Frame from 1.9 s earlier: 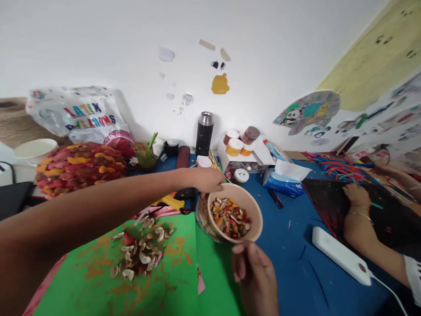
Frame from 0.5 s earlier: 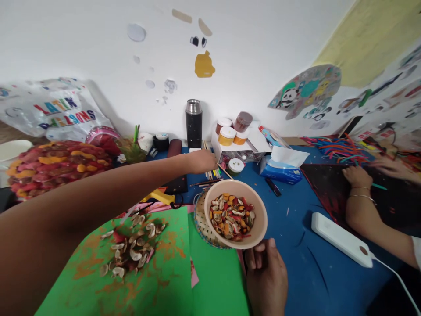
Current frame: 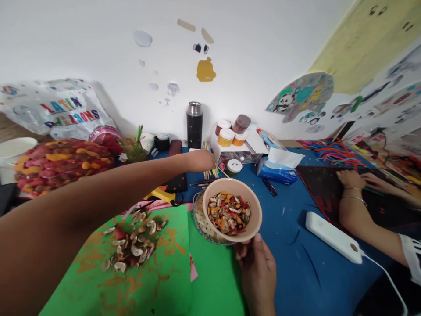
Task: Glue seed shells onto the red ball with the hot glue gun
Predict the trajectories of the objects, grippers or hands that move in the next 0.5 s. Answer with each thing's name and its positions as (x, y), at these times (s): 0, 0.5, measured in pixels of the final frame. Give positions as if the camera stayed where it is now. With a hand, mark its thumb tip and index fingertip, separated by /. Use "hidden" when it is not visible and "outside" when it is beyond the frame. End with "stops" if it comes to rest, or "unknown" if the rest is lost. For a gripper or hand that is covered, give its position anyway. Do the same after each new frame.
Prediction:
wooden chopstick: (222, 171) (207, 145)
left hand: (211, 167)/(208, 170) (205, 144)/(206, 145)
right hand: (257, 234)/(245, 250) (244, 231)/(230, 240)

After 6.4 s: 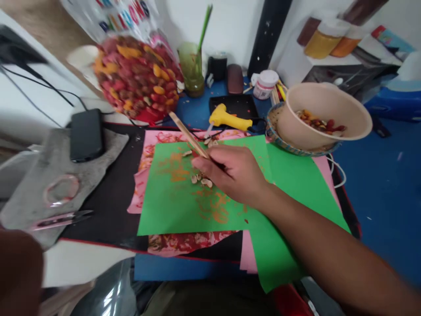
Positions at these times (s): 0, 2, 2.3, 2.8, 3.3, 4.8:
wooden chopstick: (191, 139) (209, 121) (208, 123) (212, 114) (207, 120) (193, 119)
wooden chopstick: (187, 139) (206, 121) (205, 123) (209, 114) (197, 107) (188, 116)
right hand: (188, 160)/(207, 179) (202, 130)/(220, 154) (200, 129)/(209, 154) (206, 122)/(200, 148) (197, 133)/(197, 157) (196, 136)/(193, 158)

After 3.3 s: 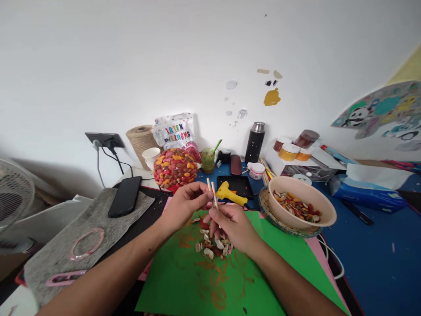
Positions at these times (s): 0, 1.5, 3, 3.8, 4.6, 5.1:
wooden chopstick: (215, 198) (206, 197) (277, 154) (268, 163) (272, 165) (271, 166)
wooden chopstick: (210, 193) (204, 196) (265, 172) hidden hidden hidden
left hand: (219, 197)/(211, 199) (210, 188)/(205, 194) (257, 175)/(262, 179) (273, 187)/(272, 182) (268, 190)/(268, 185) (268, 179)/(269, 181)
right hand: (209, 209)/(205, 225) (207, 209)/(202, 225) (274, 158)/(274, 171) (271, 164)/(275, 171) (273, 173)/(276, 182) (282, 191)/(284, 202)

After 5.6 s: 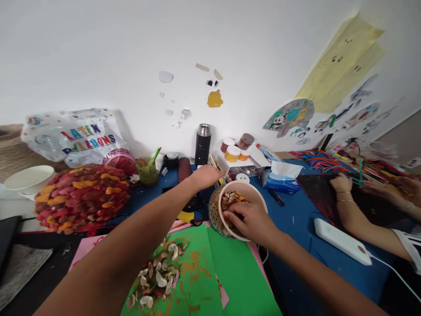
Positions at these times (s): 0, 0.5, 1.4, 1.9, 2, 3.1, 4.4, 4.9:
wooden chopstick: (218, 169) (222, 163) (135, 222) (192, 200) (221, 199) (245, 210) (241, 214) (239, 215)
wooden chopstick: hidden (219, 172) (142, 242) (171, 164) (192, 142) hidden hidden hidden
left hand: (219, 176)/(221, 176) (217, 161)/(220, 159) (136, 227)/(129, 220) (162, 156)/(152, 164) (182, 134)/(176, 138) (207, 179)/(209, 172) (215, 180)/(218, 180) (216, 178)/(217, 182)
right hand: (225, 213)/(230, 222) (226, 208)/(227, 218) (195, 217)/(190, 215) (206, 237)/(202, 252) (231, 240)/(221, 254) (252, 246)/(237, 260) (246, 249)/(234, 263) (244, 249)/(232, 262)

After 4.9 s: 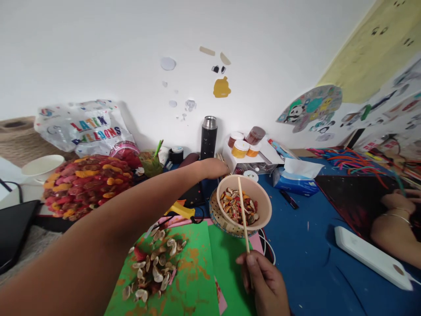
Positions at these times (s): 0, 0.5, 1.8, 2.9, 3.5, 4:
left hand: (221, 174)/(222, 178) (219, 175)/(222, 179) (217, 179)/(216, 177) (225, 183)/(222, 181) (210, 184)/(214, 187) unknown

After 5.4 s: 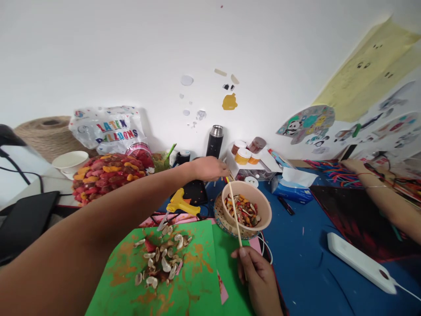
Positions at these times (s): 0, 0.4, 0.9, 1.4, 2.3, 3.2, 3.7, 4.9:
wooden chopstick: (235, 213) (232, 210) (181, 187) (159, 203) (150, 211) (145, 202) (143, 202) (178, 219)
wooden chopstick: (227, 174) (208, 161) (147, 228) (156, 223) (146, 213) (142, 205) (140, 205) (175, 220)
left hand: (220, 177)/(223, 178) (203, 163)/(203, 162) (137, 185)/(134, 186) (149, 189)/(147, 186) (135, 183)/(139, 181) (121, 176)/(126, 174) (133, 190)/(139, 188) (71, 169)/(76, 167)
right hand: (241, 247)/(230, 261) (240, 249)/(229, 263) (185, 224)/(179, 238) (165, 237)/(164, 249) (169, 238)/(162, 248) (174, 231)/(170, 242) (173, 233)/(168, 245) (166, 248)/(162, 258)

